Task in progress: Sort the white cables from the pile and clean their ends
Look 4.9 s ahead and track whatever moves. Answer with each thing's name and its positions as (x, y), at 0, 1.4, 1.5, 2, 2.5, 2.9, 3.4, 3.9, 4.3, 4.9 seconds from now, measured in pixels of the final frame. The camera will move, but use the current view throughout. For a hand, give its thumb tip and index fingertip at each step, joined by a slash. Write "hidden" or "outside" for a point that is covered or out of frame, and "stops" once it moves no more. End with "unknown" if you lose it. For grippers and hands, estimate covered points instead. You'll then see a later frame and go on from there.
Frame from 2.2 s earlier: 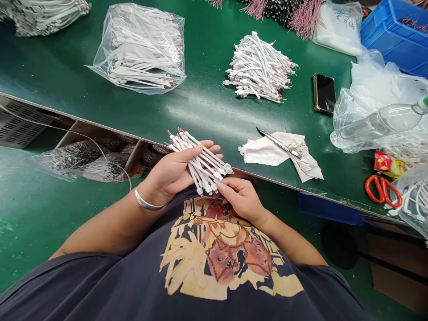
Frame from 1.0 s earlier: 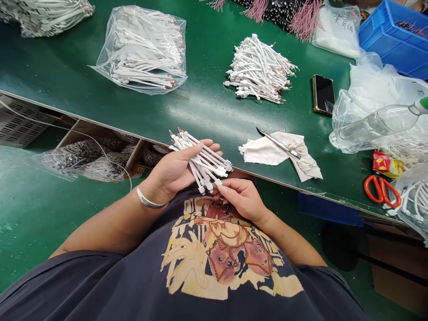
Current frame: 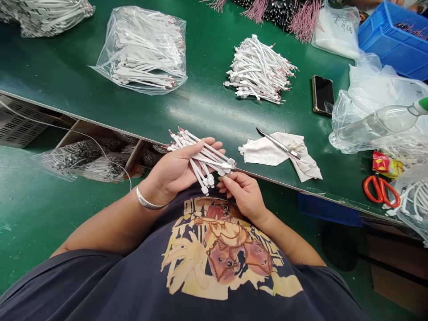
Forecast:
bundle of white cables: (203, 157) (206, 160) (206, 161) (206, 160) (209, 166) (208, 164) (206, 164) (206, 163) (207, 161) (206, 159)
left hand: (205, 145)/(215, 140) (207, 148)/(219, 142) (208, 148)/(219, 143) (210, 150)/(220, 146) (215, 155)/(225, 152) (213, 155)/(223, 151) (211, 152)/(221, 148) (211, 152)/(221, 148) (211, 148)/(221, 144) (210, 145)/(219, 141)
right hand: (224, 178)/(220, 181) (219, 183)/(216, 176) (217, 185)/(215, 179) (217, 181)/(214, 182) (218, 176)/(209, 169) (224, 180)/(210, 188) (217, 196)/(207, 194) (217, 194)/(205, 194) (212, 196)/(206, 199) (206, 200)/(202, 200)

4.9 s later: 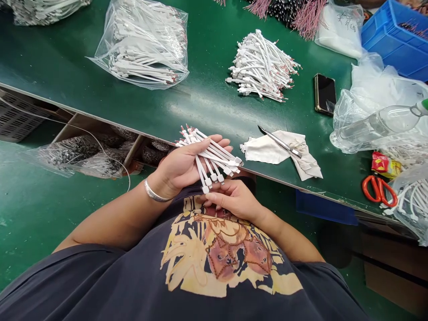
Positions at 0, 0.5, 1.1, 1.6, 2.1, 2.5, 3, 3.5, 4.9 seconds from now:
bundle of white cables: (208, 155) (208, 154) (207, 153) (224, 159) (214, 161) (213, 157) (214, 163) (213, 167) (214, 167)
left hand: (212, 142)/(221, 137) (211, 140)/(220, 135) (211, 140)/(219, 137) (229, 147)/(244, 138) (219, 191)/(241, 166) (206, 196)/(230, 170) (211, 157)/(209, 175) (214, 158)/(211, 174) (212, 161)/(210, 168)
right hand: (208, 196)/(203, 197) (206, 197)/(202, 200) (206, 195)/(203, 200) (228, 175)/(205, 182) (210, 179)/(204, 170) (204, 176)/(197, 169) (210, 171)/(196, 181) (212, 170)/(196, 184) (215, 168)/(204, 175)

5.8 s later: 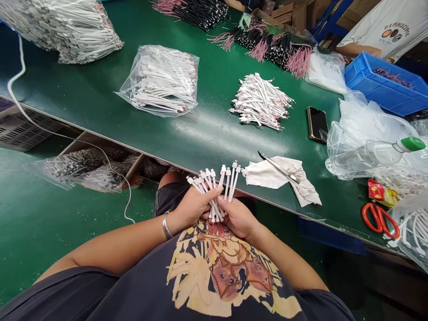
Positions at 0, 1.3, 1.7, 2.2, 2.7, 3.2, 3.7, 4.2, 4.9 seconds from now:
bundle of white cables: (216, 192) (218, 191) (219, 191) (220, 194) (213, 195) (216, 189) (148, 99) (152, 96) (150, 94)
left hand: (222, 188)/(216, 193) (226, 190)/(222, 192) (226, 193)/(223, 191) (227, 194)/(220, 203) (227, 207)/(233, 206) (211, 204)/(239, 193) (135, 100)/(141, 105) (146, 93)/(148, 93) (151, 106)/(158, 101)
right hand: (217, 197)/(208, 204) (218, 200)/(206, 200) (217, 205)/(207, 208) (216, 207)/(205, 211) (210, 210)/(217, 229) (209, 206)/(215, 222) (253, 176)/(243, 173) (225, 169)/(218, 166) (144, 128)/(149, 117)

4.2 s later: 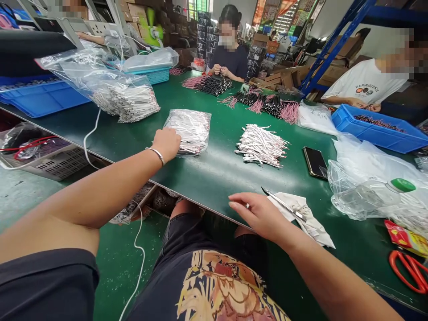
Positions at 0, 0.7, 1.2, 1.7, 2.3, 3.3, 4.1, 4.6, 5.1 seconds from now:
bundle of white cables: (178, 143) (177, 141) (179, 134) (182, 128) (180, 135) hidden hidden hidden hidden
right hand: (233, 203)/(227, 200) (169, 166)/(173, 157) (167, 166)/(174, 154) (166, 167)/(173, 155) (167, 165)/(174, 154) (260, 167)/(261, 159) (267, 159)/(266, 165) (263, 161)/(259, 154) (261, 164)/(263, 154)

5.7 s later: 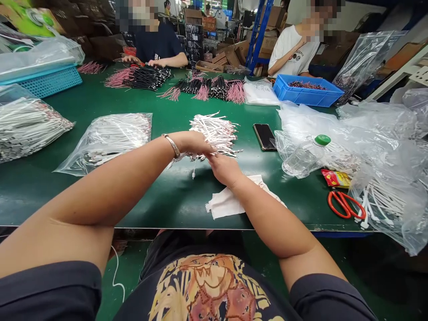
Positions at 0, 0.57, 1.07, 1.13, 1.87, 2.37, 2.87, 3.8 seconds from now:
bundle of white cables: (195, 155) (193, 161) (208, 165) (209, 165) (208, 155) (203, 145) (201, 163) (202, 173)
left hand: (215, 153)/(202, 157) (217, 158)/(206, 158) (222, 165)/(219, 162) (222, 166)/(219, 164) (226, 146)/(220, 149) (216, 137)/(218, 146) (216, 155)/(216, 157) (217, 175)/(219, 170)
right hand: (210, 162)/(204, 155) (212, 162)/(212, 162) (205, 169)/(234, 133) (202, 173)/(228, 134) (222, 149)/(201, 157) (218, 156)/(205, 161) (213, 158)/(204, 162) unknown

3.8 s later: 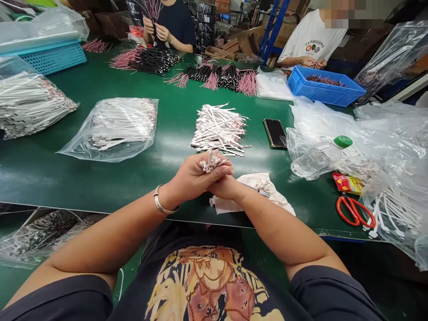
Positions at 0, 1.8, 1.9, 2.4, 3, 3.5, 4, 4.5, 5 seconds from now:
bundle of white cables: (211, 166) (186, 234) (187, 233) (189, 235) (188, 235) (185, 239) stops
left hand: (228, 169)/(230, 165) (161, 238)/(157, 254) (174, 239)/(171, 251) (179, 228)/(179, 247) (178, 231)/(178, 248) (160, 226)/(157, 226) (182, 239)/(187, 217) (184, 231)/(186, 235) (192, 234)/(192, 239)

